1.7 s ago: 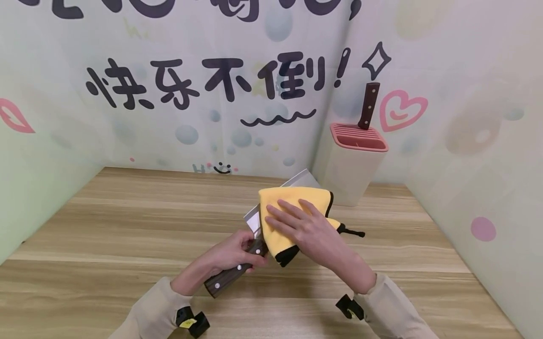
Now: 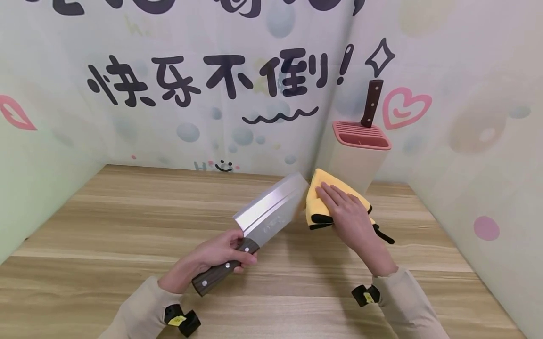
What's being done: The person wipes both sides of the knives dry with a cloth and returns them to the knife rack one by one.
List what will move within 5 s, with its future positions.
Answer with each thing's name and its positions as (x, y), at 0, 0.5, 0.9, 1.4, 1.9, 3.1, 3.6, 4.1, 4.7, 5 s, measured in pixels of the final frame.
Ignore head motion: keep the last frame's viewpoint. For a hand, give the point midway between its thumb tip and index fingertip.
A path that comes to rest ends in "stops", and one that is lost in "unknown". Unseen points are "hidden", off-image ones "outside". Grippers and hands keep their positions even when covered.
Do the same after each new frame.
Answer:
steel cleaver with dark wooden handle: (260, 223) (258, 217) (256, 212) (257, 205) (261, 204) (284, 209) (282, 198) (288, 186) (318, 111) (340, 85)
yellow cloth with black trim: (336, 201) (342, 218) (338, 233) (338, 237) stops
left hand: (257, 257) (255, 248) (255, 242) (259, 236) (265, 231) (278, 216) (284, 187) (301, 163) (335, 82) (360, 52)
right hand: (326, 200) (331, 216) (327, 232) (320, 244) (297, 227) (285, 214) (286, 204) (294, 187) (361, 139) (372, 140)

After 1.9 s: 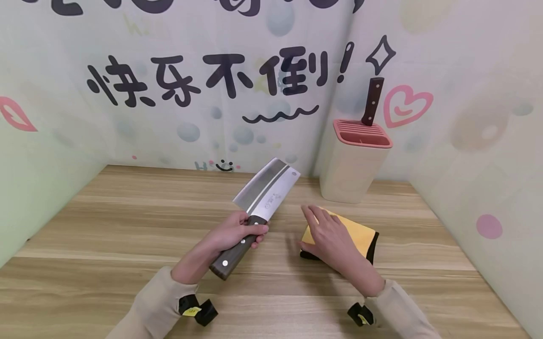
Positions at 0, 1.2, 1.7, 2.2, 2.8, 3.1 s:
steel cleaver with dark wooden handle: (261, 203) (285, 208) (282, 197) (289, 186) (318, 110) (341, 83)
left hand: (266, 230) (279, 215) (284, 187) (301, 162) (335, 80) (360, 49)
right hand: (298, 227) (286, 214) (287, 203) (294, 187) (361, 137) (373, 138)

